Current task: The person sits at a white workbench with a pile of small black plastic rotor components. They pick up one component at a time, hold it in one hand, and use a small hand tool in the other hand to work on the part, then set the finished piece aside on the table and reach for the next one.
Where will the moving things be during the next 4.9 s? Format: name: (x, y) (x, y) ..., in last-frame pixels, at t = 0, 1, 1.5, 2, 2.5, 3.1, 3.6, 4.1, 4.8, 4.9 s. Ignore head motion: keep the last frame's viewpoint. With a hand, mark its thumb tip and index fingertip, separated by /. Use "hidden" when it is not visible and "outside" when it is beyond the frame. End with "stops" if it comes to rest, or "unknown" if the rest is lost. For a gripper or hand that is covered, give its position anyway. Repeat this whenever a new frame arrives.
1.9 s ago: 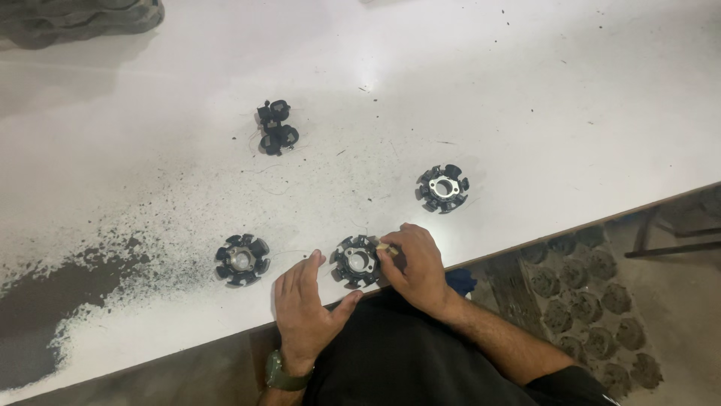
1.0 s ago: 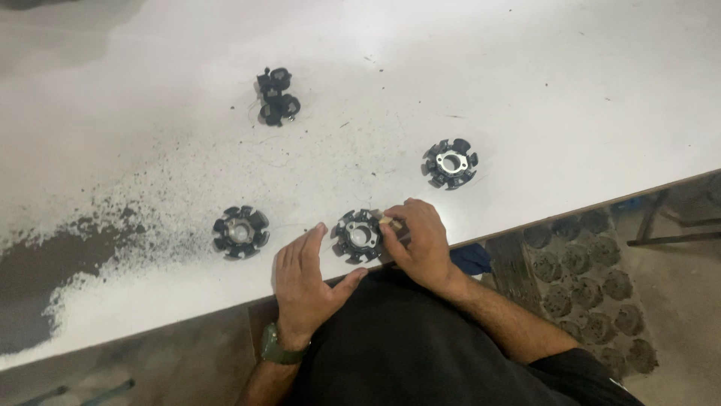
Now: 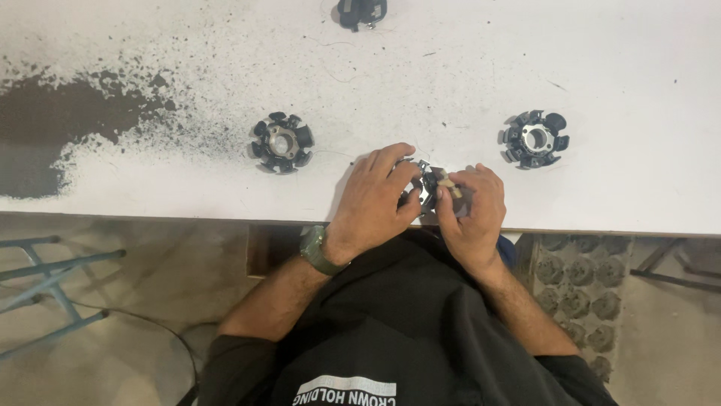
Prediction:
black rotor with metal hub: (419, 188) (406, 199) (406, 203) (405, 202) (403, 203) (406, 202) (408, 203) (409, 204) (399, 203) (400, 204)
small blade with taped handle: (448, 185) (436, 211) (434, 219) (430, 218) (427, 218) (431, 220) (432, 220) (433, 219) (451, 198) (443, 199)
left hand: (416, 192)/(415, 173) (409, 203)/(407, 188) (407, 207)/(406, 195) (403, 209)/(403, 200) (409, 207)/(405, 199) (402, 203)/(400, 196) (406, 204)/(404, 195) (406, 206)/(405, 197) (372, 187)/(365, 174) (382, 191)/(377, 179)
right hand: (443, 188)/(456, 177) (429, 213)/(440, 202) (426, 219)/(436, 209) (422, 218)/(429, 207) (420, 217)/(426, 207) (423, 219)/(431, 210) (425, 217)/(430, 209) (426, 218)/(429, 208) (451, 205)/(462, 194) (439, 203)/(450, 193)

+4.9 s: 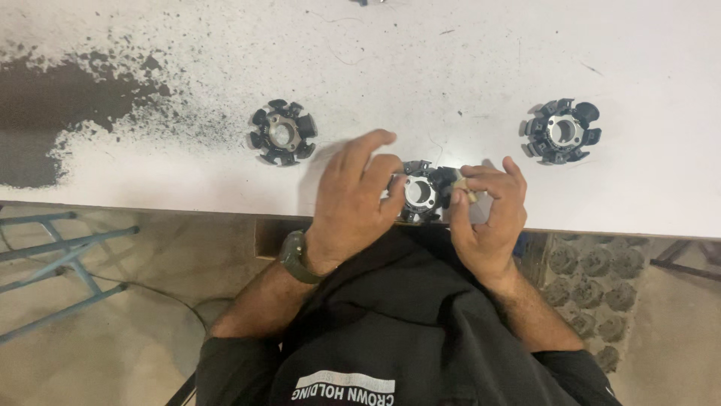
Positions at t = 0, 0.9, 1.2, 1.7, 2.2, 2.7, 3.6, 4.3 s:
small blade with taped handle: (463, 186) (453, 187) (452, 187) (451, 189) (454, 189) (450, 203) (455, 205) (448, 200)
left hand: (400, 177)/(396, 164) (421, 189)/(415, 169) (418, 189)/(417, 172) (413, 180)/(417, 168) (417, 192)/(424, 178) (414, 190)/(418, 178) stops
right hand: (459, 190)/(472, 181) (443, 188)/(456, 181) (442, 187)/(456, 181) (439, 189)/(454, 180) (444, 187)/(456, 178) (443, 202)/(449, 197) (448, 203)/(454, 200) (442, 199)/(446, 196)

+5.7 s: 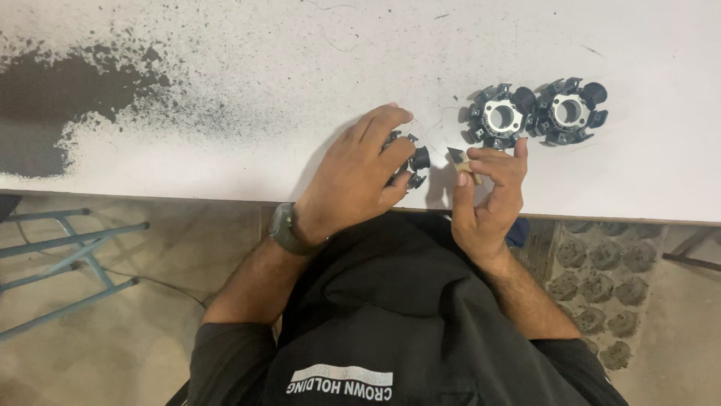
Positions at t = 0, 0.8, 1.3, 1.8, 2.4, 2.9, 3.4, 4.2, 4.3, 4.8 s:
black rotor with metal hub: (400, 160) (407, 175) stops
small blade with taped handle: (463, 164) (435, 188) (437, 186) (435, 185) (446, 187) (446, 188) (446, 188) (434, 190) (434, 190) (444, 187)
left hand: (405, 176)/(408, 151) (406, 176)/(405, 166) (403, 176)/(402, 166) (411, 180)/(406, 174) (409, 175)/(404, 168) (408, 175)/(408, 163) (403, 178)/(400, 167) (404, 178)/(405, 168) (405, 183)/(405, 172) (410, 174)/(406, 165)
right hand: (464, 172)/(473, 164) (429, 187)/(434, 182) (432, 185)/(435, 179) (428, 183)/(432, 177) (440, 186)/(448, 181) (442, 188)/(450, 182) (441, 188)/(451, 182) (428, 189)/(434, 182) (428, 188)/(433, 180) (436, 187)/(445, 182)

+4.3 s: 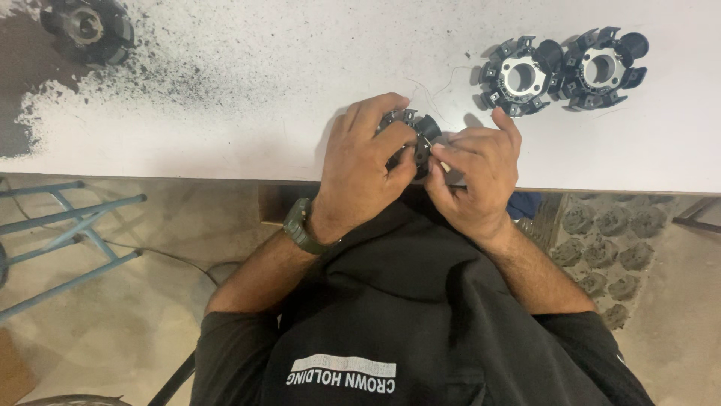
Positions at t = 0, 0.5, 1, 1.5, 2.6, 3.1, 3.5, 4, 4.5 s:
small blade with taped handle: (440, 159) (452, 156) (446, 159) (446, 157) (446, 156) (445, 150) (461, 135) (449, 139) (447, 140)
left hand: (408, 151)/(409, 140) (415, 142)/(411, 132) (410, 143)/(408, 132) (409, 143)/(408, 133) (413, 141)/(409, 137) (404, 131)/(399, 127) (407, 146)/(390, 132) (401, 130)/(397, 120) (405, 126)/(407, 110)
right hand: (434, 156)/(440, 149) (443, 156)/(454, 151) (439, 160)/(449, 153) (439, 156)/(446, 151) (441, 152)/(443, 151) (442, 148)/(448, 146) (454, 138)/(461, 132) (442, 139)/(450, 132) (438, 142)/(448, 134)

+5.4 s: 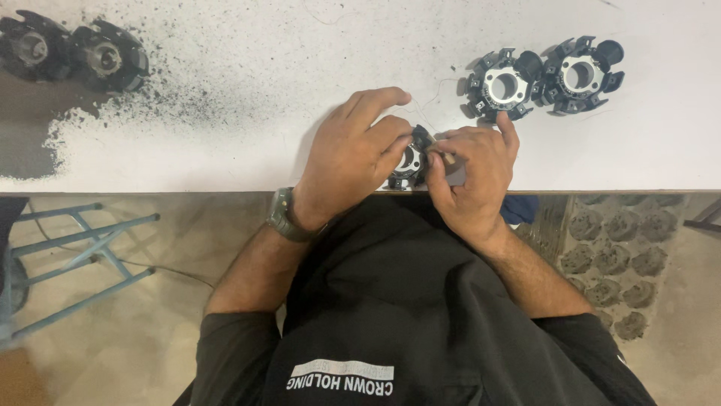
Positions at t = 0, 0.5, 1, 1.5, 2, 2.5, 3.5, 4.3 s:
black rotor with metal hub: (402, 158) (404, 160) (412, 161) (415, 159) (415, 162) (418, 159) (455, 142) (631, 48)
small blade with taped handle: (444, 152) (444, 151) (435, 166) (436, 165) (434, 167) (429, 159) hidden (460, 131)
left hand: (406, 142)/(402, 133) (404, 152)/(407, 137) (397, 149)/(395, 141) (392, 156)/(395, 146) (394, 160)/(394, 153) (397, 161)/(396, 154) (382, 144)/(382, 137) (386, 146)/(386, 139)
right hand: (435, 154)/(443, 143) (437, 154)/(444, 146) (427, 166)/(434, 160) (431, 163)/(435, 158) (429, 166)/(435, 164) (429, 161)/(433, 167) (429, 166)/(452, 150) (550, 89)/(604, 72)

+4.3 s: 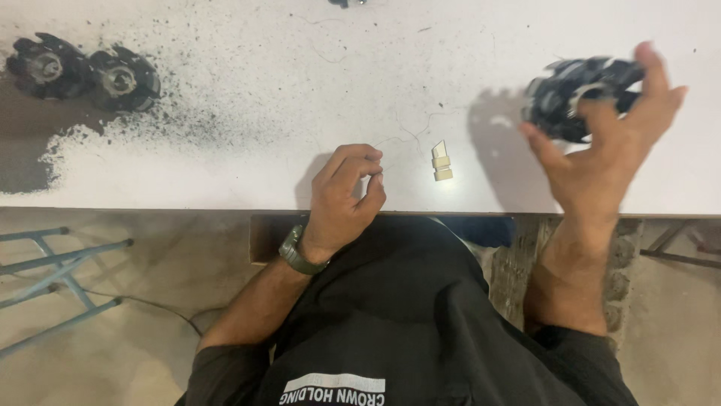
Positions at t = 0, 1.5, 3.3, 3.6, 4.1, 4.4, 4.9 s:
black rotor with metal hub: (586, 101) (571, 122) hidden hidden hidden hidden hidden
small blade with taped handle: (442, 161) (442, 161) (442, 161) (444, 153) (507, 150) stops
black rotor with metal hub: (122, 80) (122, 80) (122, 80) (122, 80) (122, 80) (122, 80) (168, 95)
black rotor with metal hub: (48, 67) (48, 67) (48, 67) (48, 67) (48, 67) (48, 67) (112, 58)
black rotor with metal hub: hidden hidden outside outside outside outside (49, 60)
left hand: (377, 176)/(377, 170) (356, 184)/(359, 177) (281, 146)/(277, 138) (420, 142)/(418, 133) (287, 246)/(281, 245) (118, 75)/(39, 34) (161, 62)/(88, 16)
right hand: (521, 132)/(565, 120) (517, 156)/(562, 123) (619, 133)/(628, 132) (444, 169)/(458, 153) (508, 153)/(518, 145) (507, 146)/(520, 137) (505, 159)/(517, 144)

